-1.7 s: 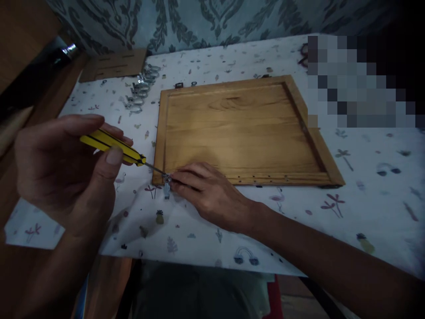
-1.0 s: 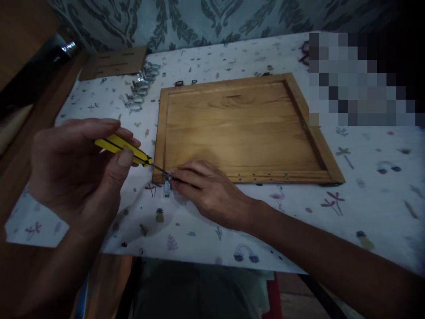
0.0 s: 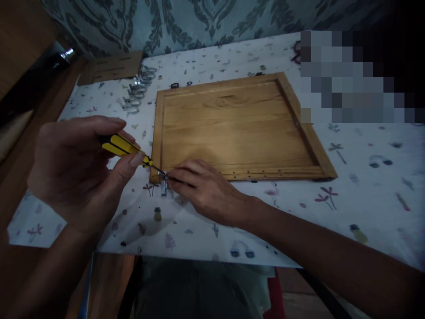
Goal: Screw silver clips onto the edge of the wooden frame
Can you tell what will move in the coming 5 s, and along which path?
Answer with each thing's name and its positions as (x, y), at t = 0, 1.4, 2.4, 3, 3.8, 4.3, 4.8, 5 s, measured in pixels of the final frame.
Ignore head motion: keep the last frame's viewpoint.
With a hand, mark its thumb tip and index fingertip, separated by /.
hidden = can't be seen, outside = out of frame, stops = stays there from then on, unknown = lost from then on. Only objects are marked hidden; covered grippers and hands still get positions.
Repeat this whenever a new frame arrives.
yellow and black screwdriver: (129, 151) hidden (109, 155) (113, 162) (115, 164) (118, 158) (120, 154) (120, 154)

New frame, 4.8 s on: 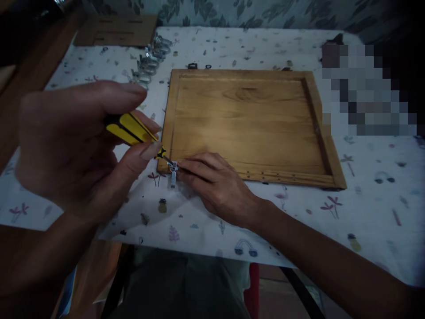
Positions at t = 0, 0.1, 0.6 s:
yellow and black screwdriver: (138, 134) (142, 135) (155, 139)
left hand: (149, 154)/(135, 103) (156, 156)/(141, 97) (173, 168)/(196, 116)

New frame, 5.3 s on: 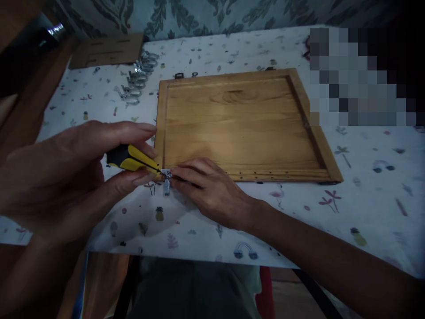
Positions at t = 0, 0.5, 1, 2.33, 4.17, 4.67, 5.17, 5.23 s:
yellow and black screwdriver: hidden (138, 164) hidden (138, 148) (130, 151) (125, 151) (120, 151) (121, 151)

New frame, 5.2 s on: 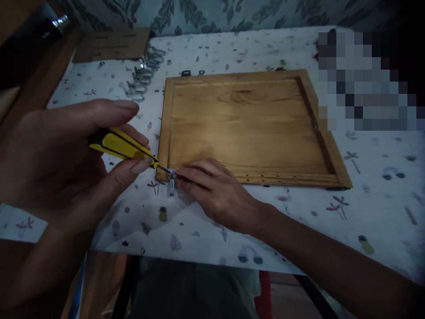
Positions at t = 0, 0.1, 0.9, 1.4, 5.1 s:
yellow and black screwdriver: (129, 149) (129, 149) (141, 154) (154, 152) hidden
left hand: (151, 173)/(136, 111) (146, 168)/(134, 103) (160, 169)/(154, 100) (169, 165)/(177, 104) unknown

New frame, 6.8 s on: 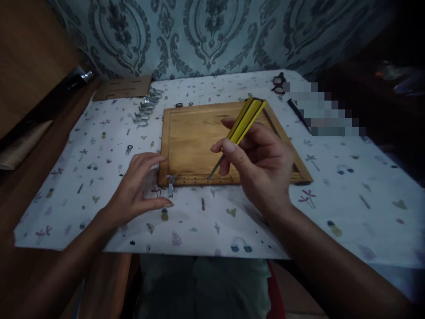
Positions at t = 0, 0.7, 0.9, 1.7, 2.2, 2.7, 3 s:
yellow and black screwdriver: (239, 133) (224, 144) (221, 145) (195, 173) (191, 174) stops
left hand: (173, 201)/(169, 157) (175, 202)/(174, 171) (176, 201)/(174, 172) (173, 203)/(169, 169) (173, 203)/(168, 169) (172, 201)/(168, 174) (174, 199)/(169, 176)
right hand: (218, 141)/(220, 124) (211, 149)/(207, 138) (209, 151)/(205, 141) (184, 171)/(195, 181) (180, 176)/(194, 184) stops

